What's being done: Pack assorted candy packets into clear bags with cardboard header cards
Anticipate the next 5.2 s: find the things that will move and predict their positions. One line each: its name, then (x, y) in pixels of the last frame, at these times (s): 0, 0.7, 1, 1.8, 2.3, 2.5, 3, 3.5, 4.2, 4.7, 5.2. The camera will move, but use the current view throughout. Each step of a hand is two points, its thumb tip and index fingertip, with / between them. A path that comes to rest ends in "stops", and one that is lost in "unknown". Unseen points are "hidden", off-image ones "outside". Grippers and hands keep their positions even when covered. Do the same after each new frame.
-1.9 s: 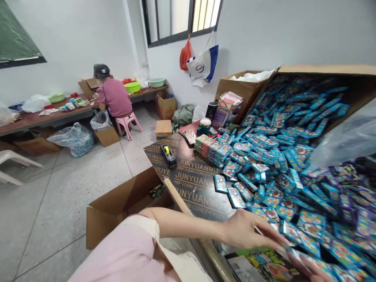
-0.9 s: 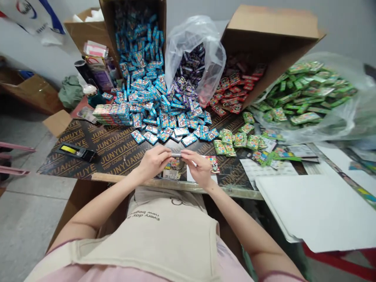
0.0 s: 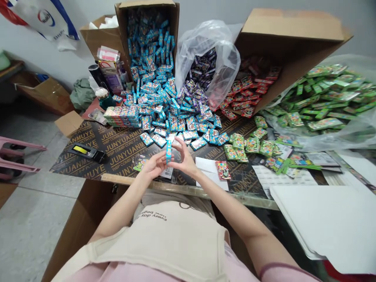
clear bag with printed card: (152, 167) (157, 165) (162, 164) (159, 167) (165, 160) (167, 162) (162, 164) (160, 164) (160, 164) (161, 162) (165, 161)
blue candy packet: (169, 150) (186, 164) (185, 166) (182, 168) (182, 161) hidden hidden hidden hidden hidden hidden
purple candy packet: hidden hidden hidden hidden hidden hidden hidden (185, 148) (179, 164) (190, 158) (184, 161)
left hand: (167, 151)/(168, 151) (163, 176)/(172, 157) (167, 173)/(172, 150) (169, 176)/(177, 154) (173, 170)/(177, 151) (175, 169)/(179, 149) (175, 172)/(180, 154) (185, 146)/(183, 148) (185, 172)/(182, 167) (170, 175)/(172, 151) (170, 171)/(170, 146)
right hand: (169, 160)/(177, 136) (184, 173)/(187, 155) (183, 176)/(186, 158) (182, 178)/(180, 159) (181, 172)/(187, 148) (182, 169)/(184, 152) (203, 116)/(209, 107) (188, 159)/(191, 144) (191, 162)/(192, 142) (189, 168)/(190, 150) (185, 170)/(191, 147)

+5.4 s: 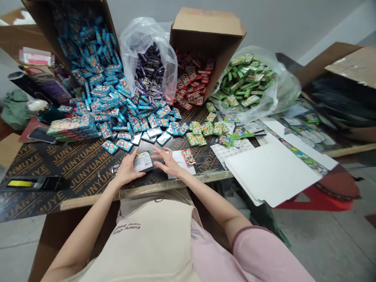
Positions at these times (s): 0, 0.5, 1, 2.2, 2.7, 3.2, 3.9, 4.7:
clear bag with printed card: (135, 164) (129, 169) (124, 170) (132, 167) (135, 166) (134, 167) (132, 173) (125, 172)
green candy packet: hidden (190, 135) (152, 160) hidden hidden hidden hidden hidden
red candy packet: hidden hidden hidden hidden (188, 103) (158, 137) (157, 143) (155, 138)
left hand: (142, 172)/(137, 147) (147, 164)/(143, 152) (148, 157)/(151, 160) (142, 171)/(143, 153) (145, 173)/(151, 156) (136, 173)/(135, 163) (137, 179)/(133, 166) (134, 181)/(134, 160)
right hand: (156, 159)/(155, 144) (188, 137)/(188, 133) (155, 170)/(152, 148) (183, 129)/(186, 122) (188, 108)/(191, 103) (165, 143)/(164, 136) (153, 170)/(151, 175) (163, 146)/(148, 144)

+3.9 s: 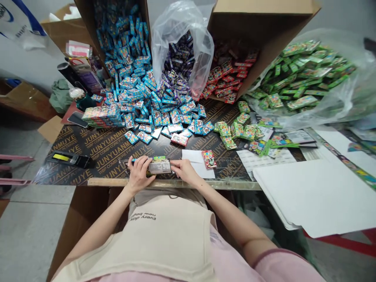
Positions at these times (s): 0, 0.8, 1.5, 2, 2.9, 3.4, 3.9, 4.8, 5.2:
clear bag with printed card: (152, 165) (144, 164) (155, 160) (154, 160) (142, 165) (138, 170) (150, 162) (158, 157) (157, 160)
red candy packet: (179, 139) (177, 135) (174, 152) (170, 152) hidden hidden hidden hidden hidden
green candy packet: hidden (193, 129) (193, 129) (193, 129) (166, 156) (166, 154) (167, 160) (170, 154) (170, 156)
left hand: (154, 172)/(153, 159) (151, 174)/(153, 153) (167, 170)/(160, 138) (167, 170)/(158, 138) (156, 171)/(162, 156) (151, 166)/(150, 151) (158, 173)/(153, 139) (164, 166)/(161, 134) (162, 170)/(162, 138)
right hand: (171, 166)/(169, 171) (183, 143)/(168, 139) (172, 168)/(176, 136) (171, 163)/(171, 142) (169, 160)/(166, 144) (165, 162)/(162, 145) (167, 176)/(161, 149) (167, 167)/(165, 143) (164, 174)/(164, 148)

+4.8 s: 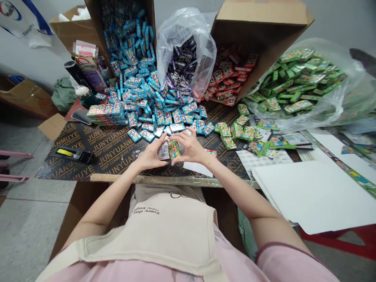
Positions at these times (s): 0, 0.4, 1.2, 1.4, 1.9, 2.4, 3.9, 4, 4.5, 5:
clear bag with printed card: (163, 152) (162, 154) (170, 156) (169, 157) (173, 158) stops
left hand: (168, 162)/(165, 130) (165, 166)/(166, 135) (161, 139)/(164, 142) (162, 140)/(162, 139) (170, 140)/(167, 140) (172, 145)/(173, 147) (172, 144)/(175, 144) stops
right hand: (170, 162)/(169, 139) (168, 168)/(167, 145) (175, 134)/(175, 133) (180, 135)/(180, 131) (180, 139)/(178, 139) (180, 146)/(176, 144) (212, 153)/(211, 151) (212, 152)/(211, 151) (211, 153)/(210, 151) (212, 153)/(211, 155)

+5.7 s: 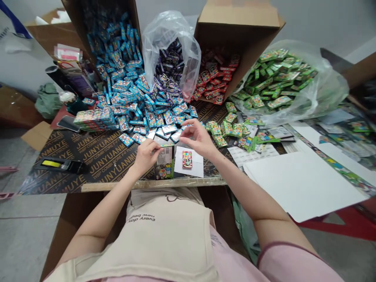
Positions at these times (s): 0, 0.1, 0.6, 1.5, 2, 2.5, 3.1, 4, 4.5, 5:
clear bag with printed card: (164, 161) (163, 161) (161, 163) (138, 166) (166, 159) (164, 163) (166, 166) (166, 165) (162, 166) (162, 164)
left hand: (162, 148)/(160, 151) (160, 149)/(160, 151) (163, 148)/(161, 151) (153, 172)/(155, 162) (160, 152)/(160, 146) (164, 154)/(162, 152) (166, 157)/(162, 159) (163, 155)/(165, 157) (164, 156)/(160, 158) (168, 163)/(163, 154)
right hand: (180, 139)/(182, 128) (168, 143)/(169, 130) (160, 146)/(161, 134) (198, 152)/(198, 153) (183, 145)/(185, 135) (170, 150)/(172, 142) (170, 155)/(174, 147) (172, 143)/(179, 143) (163, 152)/(163, 140) (167, 145)/(168, 140)

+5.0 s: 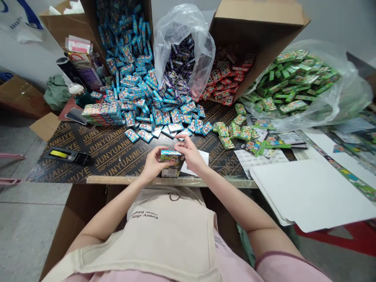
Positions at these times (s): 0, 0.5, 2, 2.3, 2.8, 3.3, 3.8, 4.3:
clear bag with printed card: (171, 162) (99, 109) (105, 106) stops
white sticker sheet: (196, 163) (192, 162) (196, 161) (196, 162) (192, 148) (186, 157) (181, 145) (181, 156)
left hand: (176, 162)/(171, 153) (106, 125)/(109, 116) (141, 126)/(139, 119) (185, 167)/(189, 154) (185, 146)/(182, 145) (177, 153)/(170, 141) (175, 155)/(172, 150) (172, 152)/(169, 152)
right hand: (177, 144)/(178, 139) (196, 158)/(197, 154) (202, 157)/(206, 150) (203, 155)/(203, 152) (205, 159)/(200, 151) (197, 153)/(195, 149) (191, 158)/(189, 151) (189, 157)/(188, 155)

